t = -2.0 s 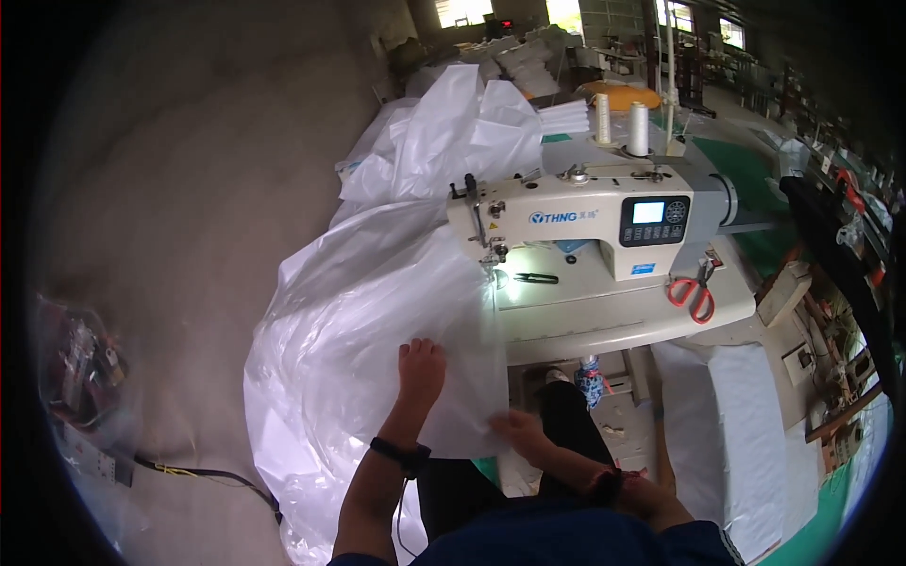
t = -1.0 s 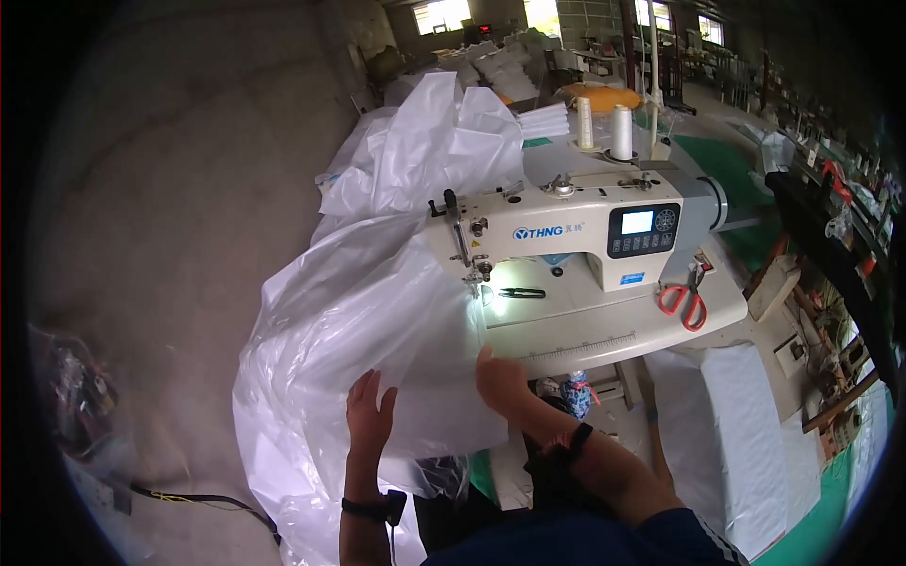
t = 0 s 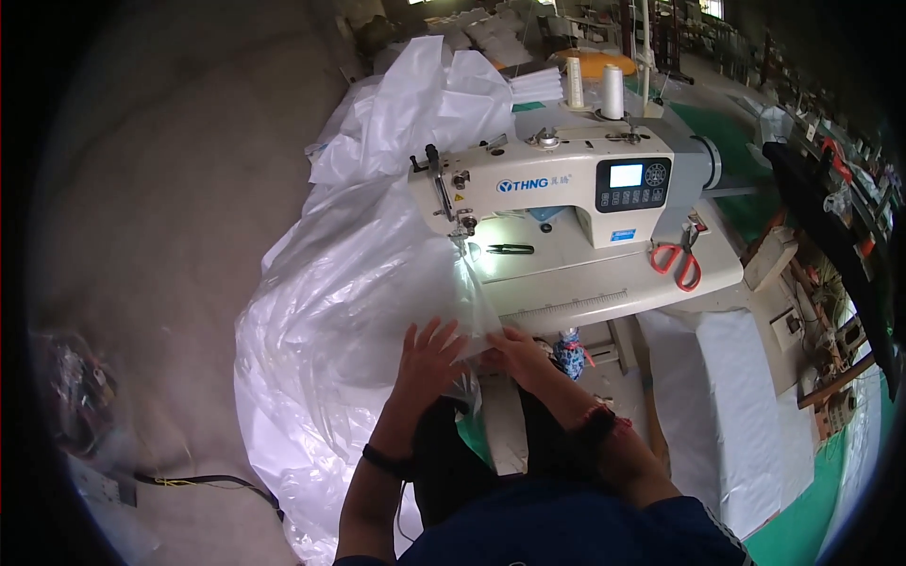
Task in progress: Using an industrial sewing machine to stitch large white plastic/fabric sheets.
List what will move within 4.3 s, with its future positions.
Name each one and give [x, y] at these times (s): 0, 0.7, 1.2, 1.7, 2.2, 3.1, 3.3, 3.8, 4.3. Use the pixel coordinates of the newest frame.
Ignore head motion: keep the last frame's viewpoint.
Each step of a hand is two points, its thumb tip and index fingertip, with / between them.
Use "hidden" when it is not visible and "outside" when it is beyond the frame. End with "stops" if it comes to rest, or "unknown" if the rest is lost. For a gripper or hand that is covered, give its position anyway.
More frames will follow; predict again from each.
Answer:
glossy white plastic sheet: [361, 325] [368, 321] [355, 314] [352, 296] [348, 275] [340, 333] [374, 349] [375, 343] [339, 389]
left hand: [464, 367]/[461, 336] [481, 359]/[484, 350] [414, 357]/[417, 342] [348, 342]/[354, 328] [352, 302]/[357, 291] [437, 411]/[427, 392] [327, 396]/[286, 389] [272, 401]/[273, 400] [283, 372]/[267, 351]
right hand: [490, 332]/[479, 333] [487, 337]/[475, 336] [485, 344]/[489, 330] [479, 312]/[482, 305] [475, 283]/[476, 272] [453, 371]/[442, 375] [544, 343]/[520, 338] [527, 411]/[524, 409] [409, 414]/[405, 406]

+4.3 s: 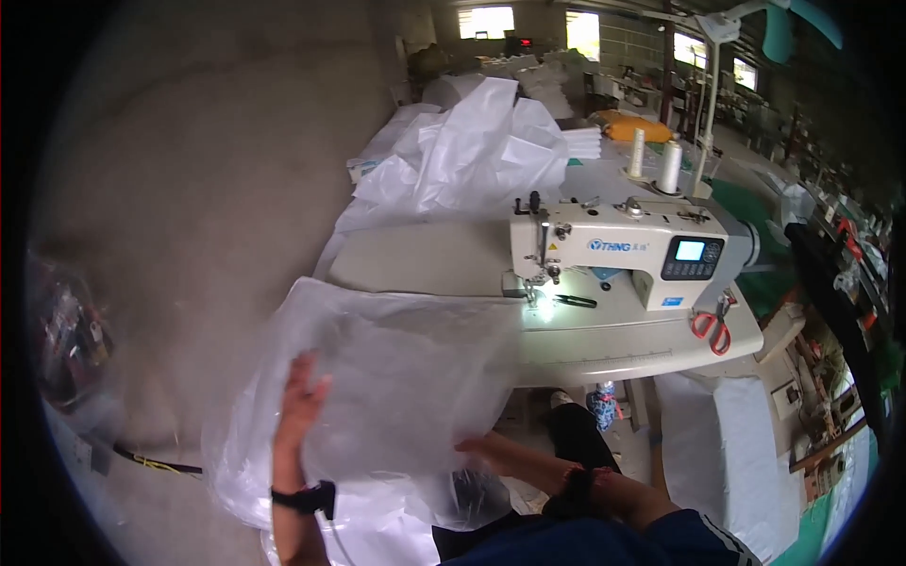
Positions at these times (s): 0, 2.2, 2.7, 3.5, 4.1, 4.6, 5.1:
glossy white plastic sheet: [371, 410] hidden hidden [410, 522] stops
white woven plastic sheet: [722, 460] [792, 453] [840, 423] [434, 321] [454, 382] [439, 377] [299, 356]
white woven plastic sheet: hidden hidden [734, 472] [702, 502] [749, 496] [721, 490] [719, 491]
left hand: [319, 383]/[303, 358] [556, 345]/[552, 320] [690, 382]/[687, 375] [215, 316]/[209, 305] [333, 404]/[297, 392] [405, 376]/[407, 363] [123, 423]/[90, 389]
right hand: [456, 445]/[449, 437] [750, 465]/[746, 467] [734, 492]/[752, 481] [802, 517]/[806, 518] [681, 517]/[693, 470] [690, 489]/[697, 465] [677, 462]/[683, 450]

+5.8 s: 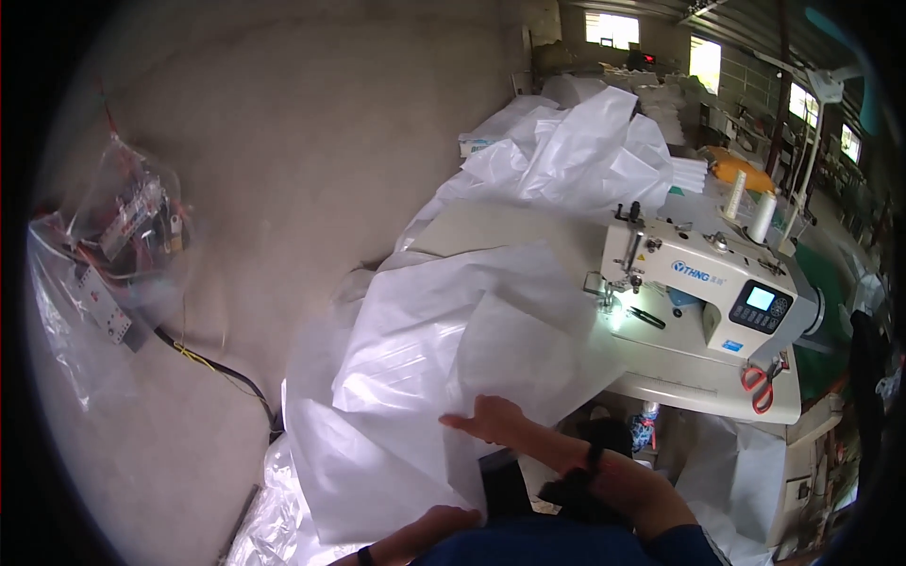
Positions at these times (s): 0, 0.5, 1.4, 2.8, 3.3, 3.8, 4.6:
white woven plastic sheet: [432, 382] [450, 371] [438, 368] [460, 356] [454, 364] [468, 368] [467, 367]
left hand: [471, 525]/[473, 516] [403, 327]/[380, 303] [290, 334]/[278, 330] [576, 326]/[581, 314] [574, 309]/[568, 300] [591, 304]/[587, 305] [595, 305]/[591, 311]
right hand: [458, 423]/[479, 421] [467, 470]/[456, 452] [531, 426]/[522, 431] [521, 419]/[507, 415] [535, 438]/[534, 443] [590, 315]/[590, 321] [590, 338]/[602, 320]

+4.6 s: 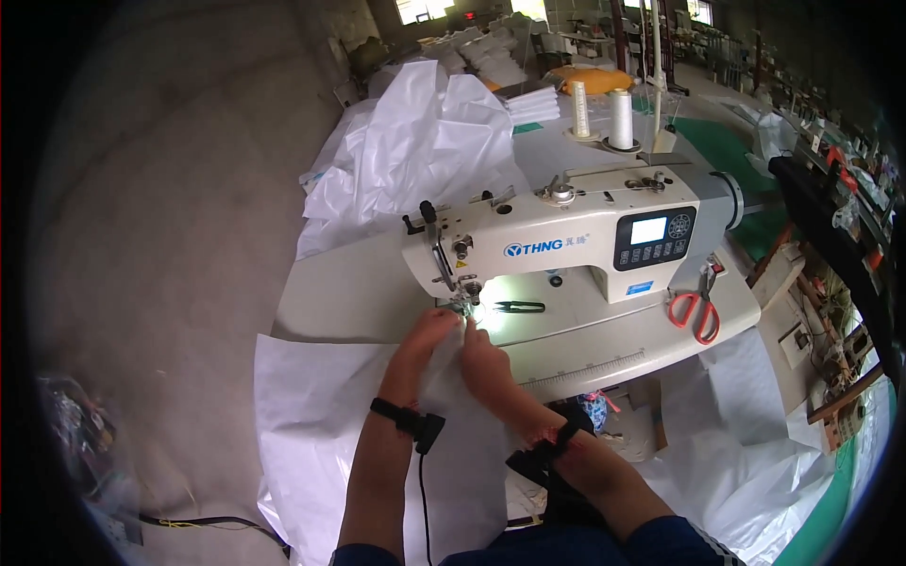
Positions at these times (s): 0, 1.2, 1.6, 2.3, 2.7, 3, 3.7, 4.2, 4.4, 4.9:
left hand: [459, 317]/[460, 323] [468, 321]/[460, 322] [467, 326]/[464, 321] [471, 333]/[470, 320] [460, 338]/[465, 330] [479, 414]/[467, 417] [461, 455]/[453, 458] [496, 455]/[485, 456] [477, 432]/[471, 432] [484, 353]/[474, 331]
right hand: [468, 356]/[473, 330] [475, 356]/[475, 339] [473, 364]/[477, 340] [473, 360]/[477, 340] [477, 399]/[488, 390] [479, 463]/[487, 449] [429, 486]/[427, 479] [473, 360]/[481, 348] [482, 390]/[487, 370] [499, 394]/[498, 380]

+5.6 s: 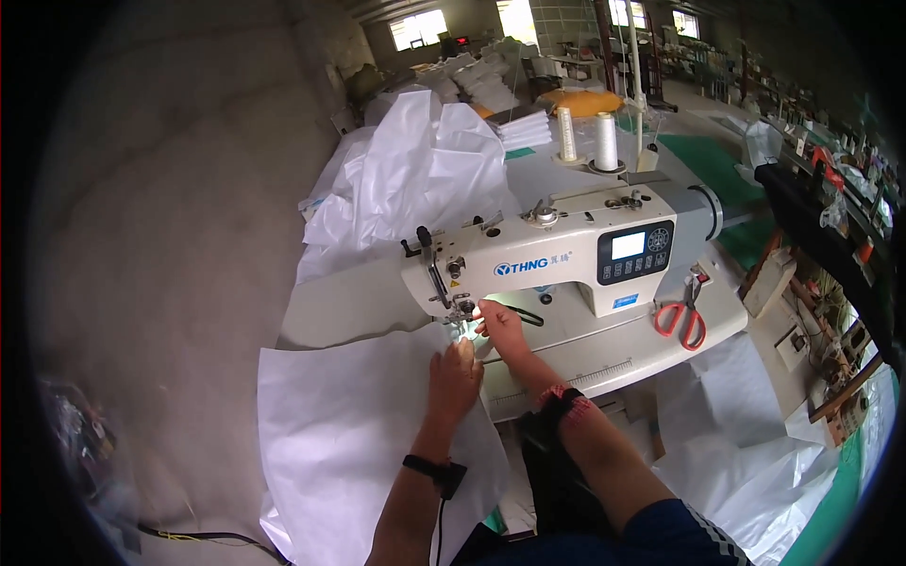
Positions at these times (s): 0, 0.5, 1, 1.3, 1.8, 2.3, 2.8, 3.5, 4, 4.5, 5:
white woven plastic sheet: [368, 439] [367, 444] [365, 443] [364, 440] [368, 442] [362, 443] [360, 469] [361, 492] [361, 483] [360, 476] [369, 486]
left hand: [478, 364]/[468, 345] [479, 370]/[470, 348] [474, 368]/[468, 348] [467, 357]/[463, 346] [394, 412]/[378, 394] [379, 399]/[368, 378] [435, 525]/[419, 516] [472, 554]/[468, 551] [449, 520]/[427, 508] outside/[453, 565] [498, 563]/[496, 554]
right hand: [481, 304]/[474, 307] [479, 301]/[477, 315] [486, 357]/[486, 363] [474, 445]/[480, 440] [464, 499]/[456, 473] [439, 564]/[439, 558] outside [453, 526]/[445, 516] [469, 500]/[464, 499] [426, 552]/[407, 538] [475, 478]/[474, 468]

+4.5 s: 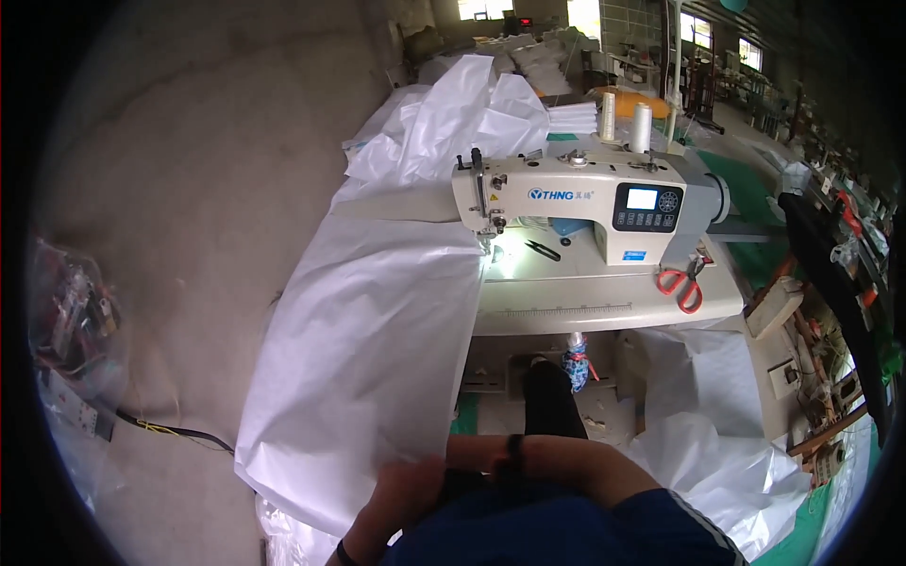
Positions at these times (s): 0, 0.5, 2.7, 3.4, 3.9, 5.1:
white woven plastic sheet: [365, 365] [373, 375] [375, 371] [377, 342] [380, 317] [385, 288]
left hand: [437, 476]/[433, 468] [477, 476]/[476, 466] [483, 452]/[472, 456] [481, 405]/[473, 409] [480, 364]/[478, 363] [384, 286]/[373, 269]
right hand: [406, 463]/[391, 446] [472, 389]/[472, 383] [498, 313]/[505, 308] [484, 338]/[495, 309] [486, 330]/[494, 305] [450, 403]/[455, 408]

